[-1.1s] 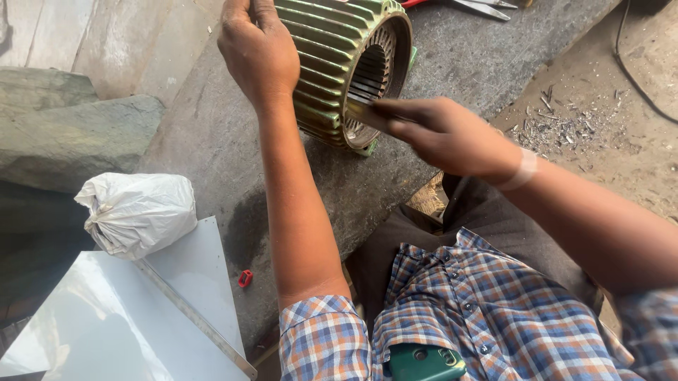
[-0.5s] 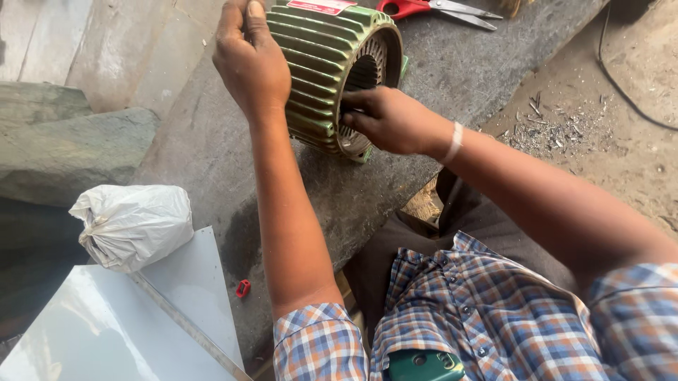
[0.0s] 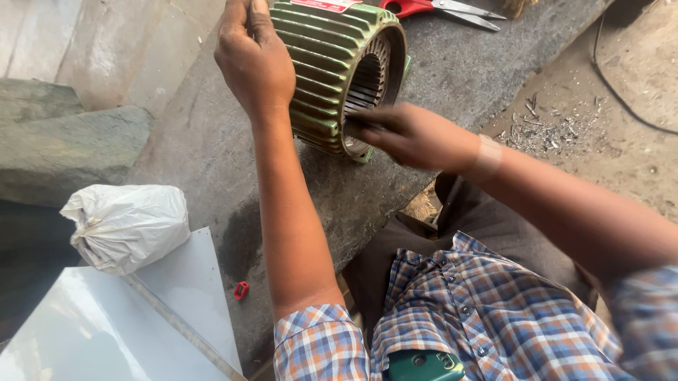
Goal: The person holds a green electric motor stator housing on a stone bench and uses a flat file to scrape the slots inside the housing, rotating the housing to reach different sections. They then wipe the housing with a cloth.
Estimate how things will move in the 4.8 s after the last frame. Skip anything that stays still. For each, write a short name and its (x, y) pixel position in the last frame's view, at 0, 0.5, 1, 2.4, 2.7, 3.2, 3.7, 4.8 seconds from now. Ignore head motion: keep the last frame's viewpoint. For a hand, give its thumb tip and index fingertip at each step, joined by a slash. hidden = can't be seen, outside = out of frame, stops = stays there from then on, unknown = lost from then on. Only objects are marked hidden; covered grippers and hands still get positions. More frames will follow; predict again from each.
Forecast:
green finned motor stator housing: (337, 76) (338, 73) (338, 70) (339, 78) (339, 75) (334, 74) (340, 18) (346, 132)
flat metal file: (355, 126) (476, 54) outside stops
tan burlap cloth: (519, 6) (519, 6) hidden (473, 73) outside outside (489, 4) outside
red-handled scissors: (434, 5) (434, 5) (434, 5) (434, 5) outside outside stops
left hand: outside/(265, 1) (249, 11)/(256, 10) (257, 6)/(265, 6) (260, 2)/(273, 5) (257, 7)/(270, 9) (245, 30)/(259, 28) outside (298, 203)/(303, 191)
right hand: (370, 132)/(353, 110) (506, 72)/(503, 47) unknown

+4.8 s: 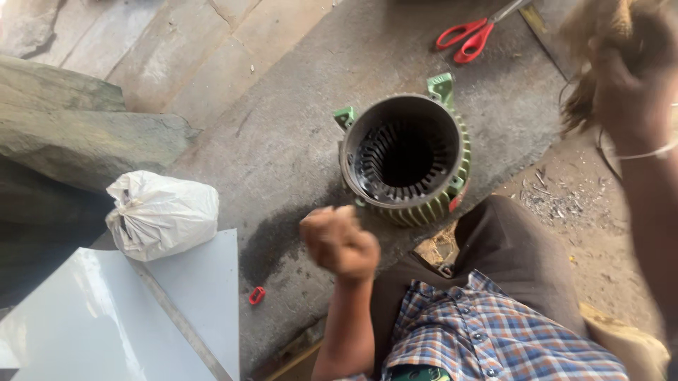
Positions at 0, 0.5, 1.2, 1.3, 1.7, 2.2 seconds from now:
tan burlap cloth: (593, 53) (402, 83) (394, 6) (367, 96) (410, 10) (535, 109)
left hand: (353, 212)/(358, 203) (357, 191)/(365, 183) (316, 203)/(318, 194) (319, 200)/(325, 194) (313, 203)/(320, 197) (331, 188)/(335, 183)
right hand: (569, 40)/(569, 31) (418, 139)/(400, 125) (394, 41)/(380, 21) (402, 91)/(391, 81) (444, 32)/(429, 24) (542, 133)/(546, 114)

